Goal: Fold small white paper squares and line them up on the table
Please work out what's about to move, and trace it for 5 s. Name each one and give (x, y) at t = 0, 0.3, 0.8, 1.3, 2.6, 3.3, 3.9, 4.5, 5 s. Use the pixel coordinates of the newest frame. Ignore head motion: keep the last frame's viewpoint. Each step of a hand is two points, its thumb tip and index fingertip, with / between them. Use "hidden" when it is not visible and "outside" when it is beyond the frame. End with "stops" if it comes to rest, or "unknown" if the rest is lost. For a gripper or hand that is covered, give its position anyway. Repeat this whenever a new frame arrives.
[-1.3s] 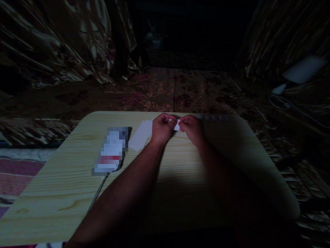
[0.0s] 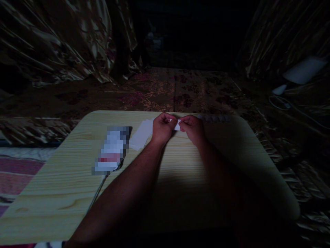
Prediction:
right hand: (179, 122)/(180, 122) (179, 122)/(180, 121) (179, 123)/(180, 122) (180, 122)/(181, 123) (181, 121)/(181, 122) (182, 121)/(182, 123) (184, 120)/(184, 122) stops

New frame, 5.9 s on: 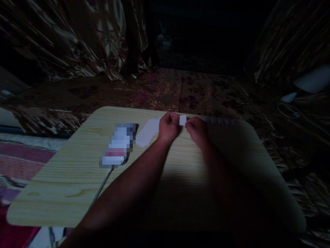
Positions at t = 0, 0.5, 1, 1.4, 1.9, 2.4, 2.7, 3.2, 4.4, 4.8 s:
folded white paper: (183, 121) (187, 125) (186, 125) (187, 126) (188, 128) (188, 128) (188, 128) (186, 126) (183, 133) (184, 135)
left hand: (179, 116)/(178, 119) (186, 121)/(184, 122) (187, 125)/(183, 126) (188, 125)/(184, 126) (189, 128)/(188, 119) (191, 129)/(189, 119) (190, 127)/(188, 120) (188, 125)/(186, 121) (184, 130)/(179, 130) (186, 135)/(180, 136)
right hand: (187, 123)/(187, 125) (190, 121)/(189, 123) (190, 122)/(189, 123) (190, 122)/(188, 123) (189, 123)/(187, 123) (189, 123)/(187, 124) (190, 123)/(188, 123) (189, 123)/(188, 123) (188, 129)/(187, 130) (190, 132)/(189, 133)

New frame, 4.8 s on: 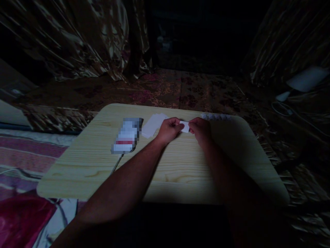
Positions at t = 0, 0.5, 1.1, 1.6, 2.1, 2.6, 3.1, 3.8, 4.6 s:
left hand: (186, 126)/(181, 127) (184, 126)/(182, 125) (182, 124)/(181, 120) (183, 123)/(181, 121) (184, 127)/(184, 124) (182, 125)/(180, 123) stops
right hand: (189, 124)/(189, 125) (189, 124)/(188, 126) (186, 127)/(186, 121) (185, 125)/(186, 121) (190, 121)/(192, 122) (182, 127)/(187, 122) (190, 124)/(188, 119) (191, 126)/(188, 124) (188, 126)/(188, 128)

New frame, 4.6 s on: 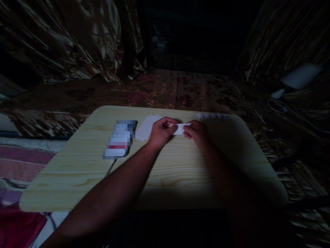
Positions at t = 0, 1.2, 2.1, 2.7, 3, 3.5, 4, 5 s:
left hand: (179, 126)/(177, 124) (179, 128)/(177, 125) (180, 129)/(178, 125) (183, 132)/(181, 127) (184, 133)/(182, 128) (182, 131)/(180, 128) (179, 129)/(177, 126) (181, 126)/(177, 128)
right hand: (183, 127)/(184, 129) (187, 124)/(186, 127) (183, 126)/(184, 127) (182, 129)/(182, 130) (182, 129)/(182, 131) (182, 128)/(188, 130) (183, 126)/(185, 130) (188, 122)/(191, 127)

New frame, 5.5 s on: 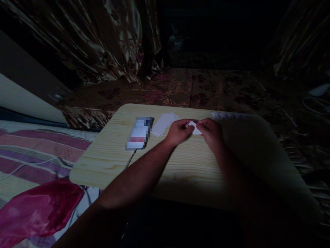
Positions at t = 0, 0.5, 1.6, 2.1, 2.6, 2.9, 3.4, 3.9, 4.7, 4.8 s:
left hand: (195, 127)/(195, 123) (194, 123)/(188, 118) (194, 127)/(195, 122) (194, 129)/(198, 126) (195, 128)/(197, 124) (196, 129)/(197, 121) (192, 126)/(193, 122) stops
right hand: (197, 124)/(197, 125) (195, 128)/(195, 118) (196, 125)/(197, 126) (197, 123)/(198, 124) (198, 123)/(199, 125) (197, 126)/(196, 127) (199, 126)/(197, 123) (201, 127)/(199, 127) (197, 129)/(197, 123) (197, 130)/(197, 123)

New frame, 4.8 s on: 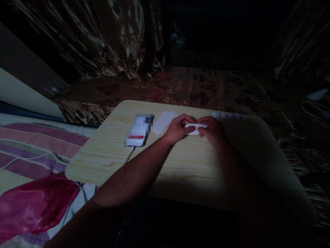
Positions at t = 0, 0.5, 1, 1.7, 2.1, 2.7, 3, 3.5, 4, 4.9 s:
folded white paper: (196, 129) (195, 129) (195, 129) (194, 127) (194, 126) (194, 129) (190, 135) (189, 137) stops
left hand: (197, 129)/(192, 123) (197, 129)/(194, 124) (196, 129)/(194, 125) (195, 127)/(193, 124) (194, 126)/(191, 122) (194, 124)/(193, 126) (195, 127)/(193, 129) (195, 129)/(192, 131) stops
right hand: (198, 129)/(198, 122) (198, 125)/(199, 126) (198, 126)/(198, 126) (200, 123)/(203, 126) (203, 120)/(204, 122) (200, 122)/(202, 126) (197, 125)/(199, 130) stops

